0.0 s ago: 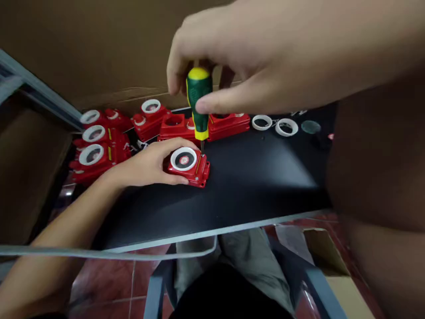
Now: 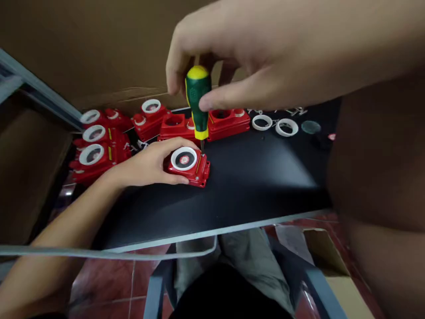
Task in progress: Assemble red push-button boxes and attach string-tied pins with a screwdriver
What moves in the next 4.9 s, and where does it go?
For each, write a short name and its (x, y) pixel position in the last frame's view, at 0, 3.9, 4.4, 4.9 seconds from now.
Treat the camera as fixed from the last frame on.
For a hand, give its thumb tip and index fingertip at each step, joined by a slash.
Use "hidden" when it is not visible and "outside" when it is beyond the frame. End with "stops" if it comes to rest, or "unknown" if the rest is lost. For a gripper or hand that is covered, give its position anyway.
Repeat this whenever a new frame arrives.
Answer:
green and yellow screwdriver: (200, 111) hidden (204, 118) hidden

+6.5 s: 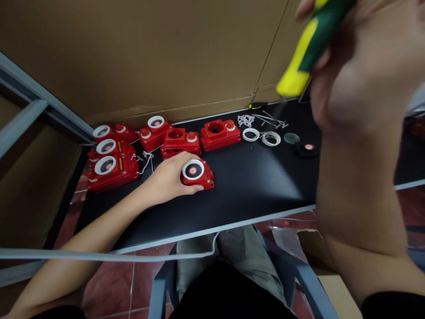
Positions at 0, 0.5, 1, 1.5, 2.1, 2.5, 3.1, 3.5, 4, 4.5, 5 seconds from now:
green and yellow screwdriver: (302, 64) (227, 173) (231, 172) stops
white string: hidden hidden hidden hidden hidden hidden hidden (261, 115) (231, 136) (208, 176) (209, 171)
left hand: (204, 188)/(200, 165) (204, 185)/(199, 163) (200, 193)/(200, 168) (196, 194)/(197, 168) (194, 193)/(195, 169) (192, 184)/(197, 162) (188, 178)/(195, 161) (188, 179)/(195, 162) (194, 174)/(203, 159) (197, 180)/(211, 176) (195, 174)/(201, 172)
right hand: (221, 112)/(222, 108) (215, 156)/(221, 156) (226, 151)/(235, 153) (228, 149)/(241, 154) (250, 126)/(251, 132) (303, 114)/(295, 118) (250, 120)/(242, 117) (264, 101)/(259, 104) (231, 132)/(234, 140) (206, 181)/(211, 183) (214, 173)/(223, 174)

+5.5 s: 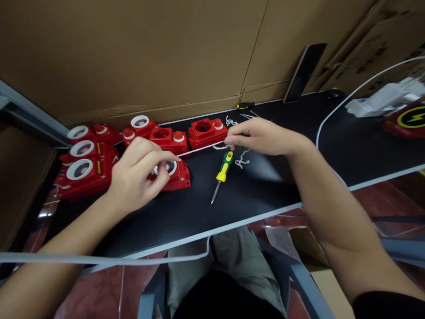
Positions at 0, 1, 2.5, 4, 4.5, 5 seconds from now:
white string: (198, 150) (183, 168) (196, 179) (190, 177) stops
left hand: (163, 161)/(176, 161) (163, 154)/(163, 150) (182, 175)/(188, 176) (181, 167)/(180, 173) (182, 168)/(182, 174) (184, 170)/(186, 175)
right hand: (221, 144)/(232, 153) (194, 187)/(195, 177) (243, 133)/(242, 136) (194, 170)/(188, 171) (193, 174)/(193, 173) (191, 179)/(191, 177)

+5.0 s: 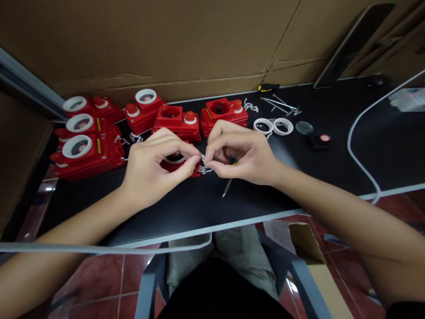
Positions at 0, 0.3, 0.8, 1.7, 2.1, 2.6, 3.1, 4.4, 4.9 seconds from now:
green and yellow screwdriver: (228, 183) (228, 183) (228, 183) (228, 183) (228, 183) (228, 183) (228, 183) (228, 183) (247, 137)
white string: (204, 167) (205, 169) (202, 170) (207, 173) (205, 176) (206, 177) (209, 183) (207, 179) (203, 171)
left hand: (196, 156)/(197, 162) (199, 159)/(201, 165) (200, 160)/(199, 165) (201, 163)/(203, 166) (204, 167)/(204, 174) (208, 169)/(203, 175) (209, 181)/(206, 180) (202, 171)/(199, 172) (196, 156)/(189, 160)
right hand: (204, 167)/(205, 165) (204, 169)/(206, 166) (203, 170)/(208, 166) (205, 178)/(212, 173) (206, 182)/(211, 177) (207, 184)/(211, 177) (209, 189)/(210, 179) (239, 168)/(233, 161) (249, 151)/(238, 146)

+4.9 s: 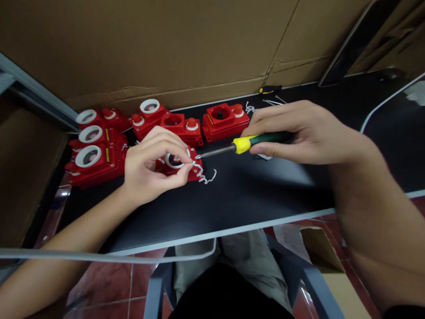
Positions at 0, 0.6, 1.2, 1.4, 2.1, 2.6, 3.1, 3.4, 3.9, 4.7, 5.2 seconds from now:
green and yellow screwdriver: (247, 144) (246, 146) (247, 146) (246, 146) (244, 144) (242, 142) (240, 143) (240, 147) (247, 151) stops
red push-button box with white ring: (180, 165) (180, 165) (180, 165) (180, 165) (180, 165) (180, 165) (180, 165) (180, 165) (181, 163) (182, 157) (183, 157)
small metal screw: (198, 157) (198, 159) (198, 160) (198, 160) (198, 160) (193, 151) (195, 150) (196, 151) (207, 164) (209, 169) (210, 164)
left hand: (198, 162)/(191, 167) (202, 165)/(193, 167) (198, 161)/(192, 165) (199, 162)/(192, 166) (198, 162)/(192, 165) (191, 153)/(190, 158) (191, 153)/(193, 158) (191, 155)/(194, 157) (189, 181)/(190, 146) (189, 179)/(184, 145) (188, 180)/(185, 144)
right hand: (251, 156)/(240, 151) (248, 158)/(238, 155) (249, 159)/(240, 154) (249, 158)/(240, 155) (250, 150)/(237, 149) (245, 151)/(234, 148) (239, 158)/(232, 151) (241, 156)/(239, 156) (249, 159)/(241, 158) stops

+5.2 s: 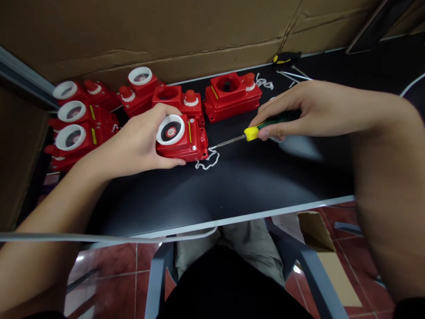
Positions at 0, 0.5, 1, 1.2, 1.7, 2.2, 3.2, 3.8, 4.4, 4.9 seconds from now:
green and yellow screwdriver: (254, 132) (253, 133) (254, 132) (253, 132) (253, 128) (257, 134) (257, 115) (257, 110) (258, 113) (257, 110)
red push-button box with white ring: (181, 139) (180, 138) (181, 136) (180, 137) (182, 134) (186, 135) (185, 129) stops
small metal screw: (212, 148) (210, 148) (210, 147) (210, 147) (211, 142) (217, 144) (214, 135) stops
left hand: (187, 166)/(183, 124) (187, 167)/(182, 122) (189, 169)/(181, 120) (189, 169)/(182, 120) (193, 159)/(183, 120) (195, 158)/(188, 120) (194, 152)/(183, 112) stops
right hand: (256, 141)/(247, 139) (254, 141)/(247, 138) (252, 138)/(246, 137) (252, 139)/(245, 137) (251, 140)/(252, 129) (242, 129)/(258, 141) (253, 93)/(261, 100) (267, 97)/(269, 101) (273, 92)/(273, 103) (267, 114)/(271, 90)

